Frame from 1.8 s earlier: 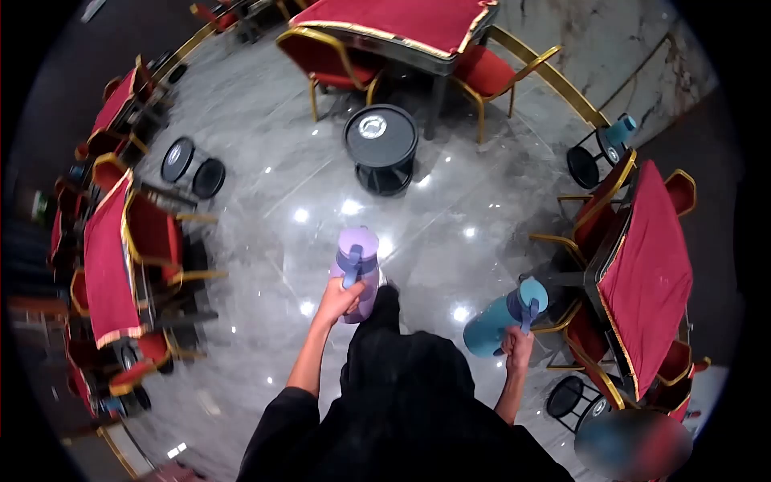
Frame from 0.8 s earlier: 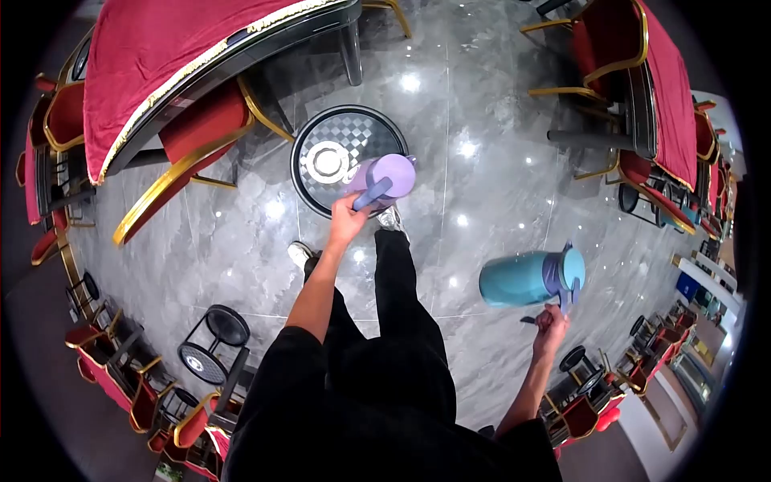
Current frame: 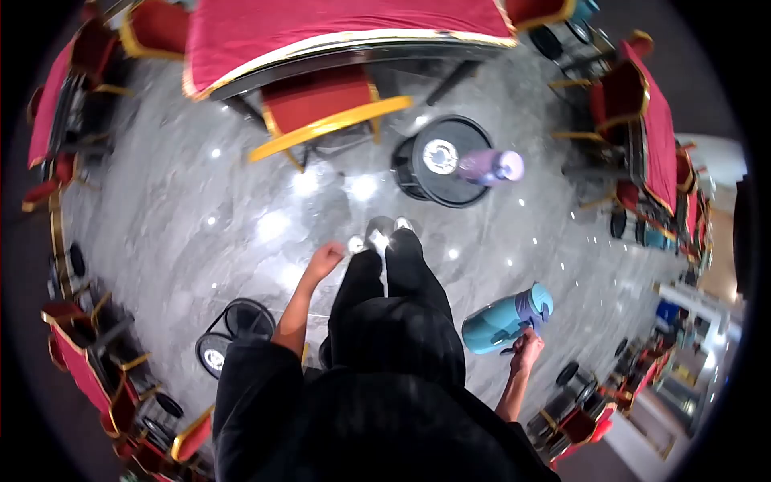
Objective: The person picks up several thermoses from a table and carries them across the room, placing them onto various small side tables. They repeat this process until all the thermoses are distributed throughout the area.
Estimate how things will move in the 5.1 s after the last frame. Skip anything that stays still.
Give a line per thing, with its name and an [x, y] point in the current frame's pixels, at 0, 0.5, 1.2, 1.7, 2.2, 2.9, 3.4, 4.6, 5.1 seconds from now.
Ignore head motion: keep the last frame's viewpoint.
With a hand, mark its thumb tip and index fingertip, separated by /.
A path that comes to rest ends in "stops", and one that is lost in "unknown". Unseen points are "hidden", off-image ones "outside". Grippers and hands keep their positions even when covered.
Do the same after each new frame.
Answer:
teal blue thermos: [506, 321] [307, 241] [124, 181] [103, 128] [127, 62] outside outside hidden outside
left hand: [341, 255]/[341, 252] [197, 347]/[200, 344] [166, 339]/[170, 340] [57, 199]/[60, 198] [73, 152]/[76, 154] [116, 13]/[119, 12] [118, 16]/[120, 17] [127, 6]/[127, 8] [136, 6]/[135, 7]
right hand: [528, 329]/[525, 336] [321, 270]/[330, 275] [120, 189]/[121, 189] [96, 135]/[95, 139] [117, 70]/[118, 72] outside outside [144, 13]/[143, 16] [93, 83]/[97, 82]

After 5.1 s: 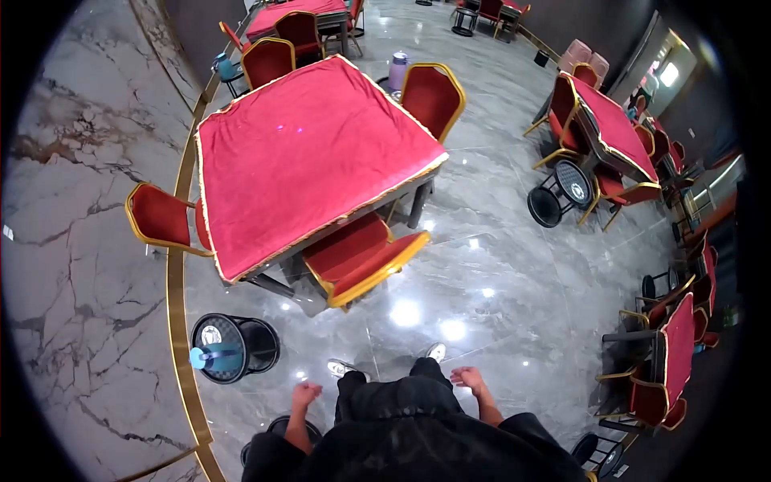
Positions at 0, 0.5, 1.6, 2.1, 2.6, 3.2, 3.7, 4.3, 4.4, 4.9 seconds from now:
left hand: [318, 388]/[319, 390] [426, 363]/[424, 368] [514, 115]/[511, 115] [481, 122]/[482, 125] [454, 55]/[453, 56] [441, 25]/[441, 27] [416, 18]/[416, 18] outside outside outside
right hand: [457, 371]/[451, 372] [535, 320]/[533, 328] [557, 194]/[555, 197] [509, 82]/[508, 84] [504, 61]/[504, 63] [481, 35]/[482, 36] [448, 8]/[449, 8] [443, 13]/[444, 14] [434, 2]/[435, 3] outside

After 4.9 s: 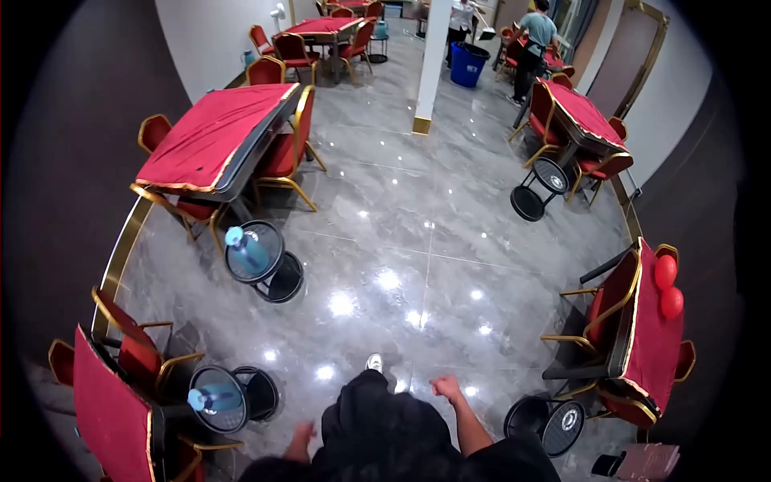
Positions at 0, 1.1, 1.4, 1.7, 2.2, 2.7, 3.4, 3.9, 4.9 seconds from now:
left hand: [315, 427]/[311, 426] [361, 163]/[360, 165] [381, 65]/[379, 68] [375, 68]/[373, 70] [357, 70]/[356, 70] [390, 21]/[389, 21] [384, 19]/[383, 19] outside outside/[437, 0]
right hand: [433, 382]/[435, 390] [421, 92]/[422, 95] [441, 144]/[441, 146] [423, 107]/[425, 108] [385, 32]/[385, 33] [420, 53]/[419, 53] [406, 22]/[406, 23] [419, 25]/[420, 26] [445, 19]/[444, 19]

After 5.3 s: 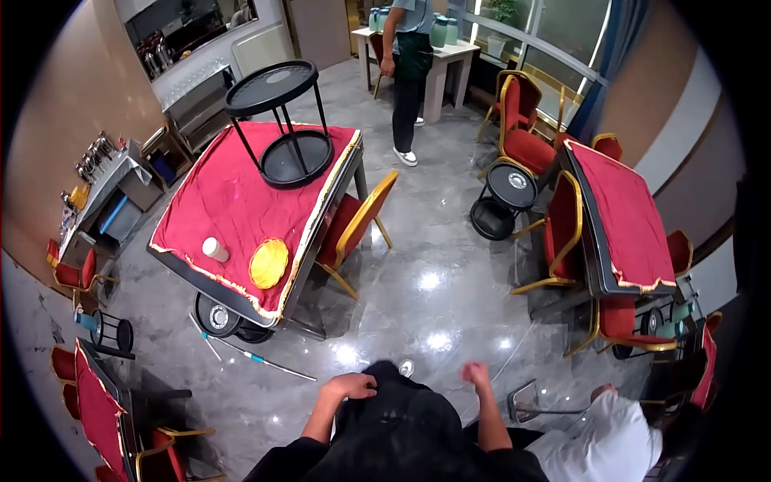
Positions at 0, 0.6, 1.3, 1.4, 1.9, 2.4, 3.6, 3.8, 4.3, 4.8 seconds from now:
mint green thermos: hidden hidden [419, 25] [419, 25] [419, 25] [419, 25] [415, 29] [412, 32] [398, 40] [371, 61]
left hand: [373, 389]/[374, 383] [391, 187]/[383, 167] [397, 149]/[389, 154] [391, 141]/[386, 146] [337, 75]/[336, 78] [392, 31]/[394, 32] [403, 17]/[400, 18] [401, 16]/[398, 17] [395, 14]/[390, 13] [396, 22]/[394, 20]
right hand: [466, 364]/[462, 366] [455, 202]/[453, 205] [401, 78]/[400, 80] [392, 64]/[390, 65] [412, 49]/[411, 50] [428, 35]/[428, 35] [410, 21]/[409, 21] [406, 23]/[404, 23] [390, 30]/[387, 30] [368, 47]/[364, 46]

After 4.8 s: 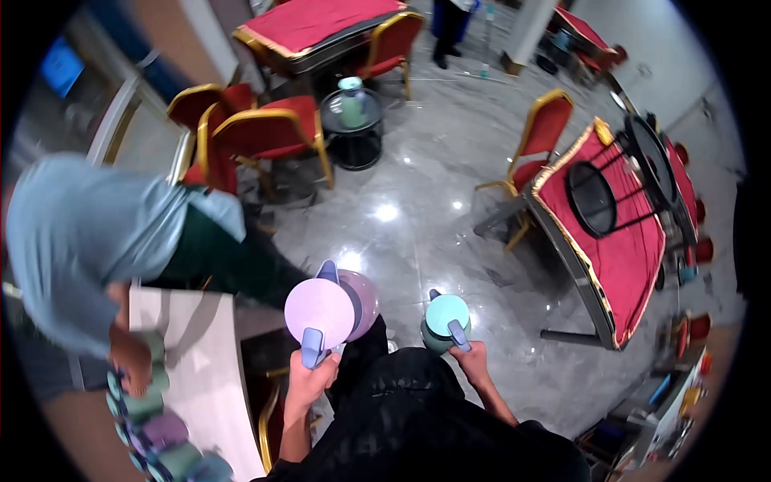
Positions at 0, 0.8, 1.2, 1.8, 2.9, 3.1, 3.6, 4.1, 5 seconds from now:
purple thermos: [331, 310] [453, 87] [450, 49] [449, 3] outside outside outside outside outside
mint green thermos: [445, 323] [518, 127] [502, 68] [488, 13] outside outside outside outside outside
left hand: [336, 353]/[331, 371] [464, 71]/[457, 73] [467, 33]/[463, 33] outside outside outside outside outside outside
right hand: [451, 348]/[457, 358] [525, 118]/[528, 124] [511, 57]/[516, 60] [489, 4]/[491, 4] outside outside outside outside outside

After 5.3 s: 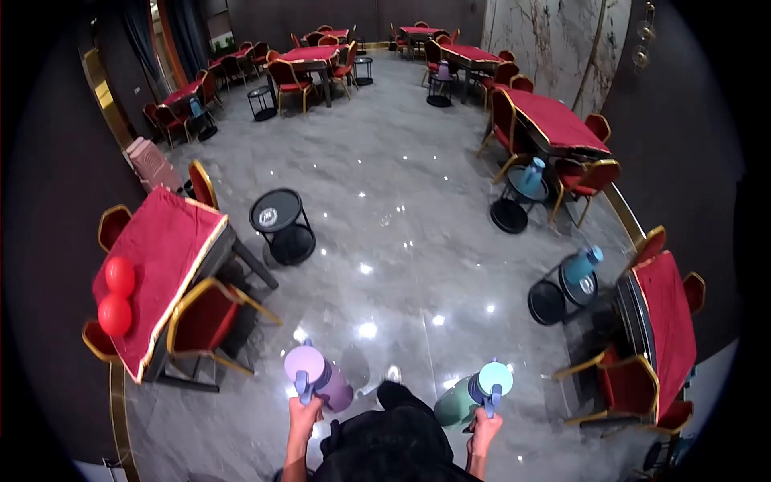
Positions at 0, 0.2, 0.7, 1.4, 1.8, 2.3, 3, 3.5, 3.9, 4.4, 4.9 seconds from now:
purple thermos: [317, 377] [305, 290] [326, 137] [346, 81] [360, 57] [368, 43] [384, 32] [392, 30] [406, 26] [421, 25] [437, 29]
mint green thermos: [473, 394] [456, 281] [427, 139] [405, 77] [405, 58] [404, 47] [409, 35] [418, 30] [428, 26] [443, 28] [455, 30]
left hand: [320, 401]/[315, 410] [308, 312]/[304, 318] [327, 144]/[324, 145] [347, 82]/[346, 82] [359, 58]/[358, 58] [367, 44]/[367, 43] [383, 33]/[383, 32] [392, 30]/[392, 30] [405, 26]/[404, 26] [420, 24]/[419, 24] [436, 29]/[436, 28]
right hand: [477, 409]/[478, 418] [463, 294]/[465, 301] [432, 142]/[432, 143] [408, 78]/[408, 77] [406, 58]/[406, 58] [405, 47]/[406, 46] [409, 36]/[410, 35] [419, 31]/[419, 30] [428, 26]/[428, 26] [443, 28]/[443, 28] [455, 30]/[454, 30]

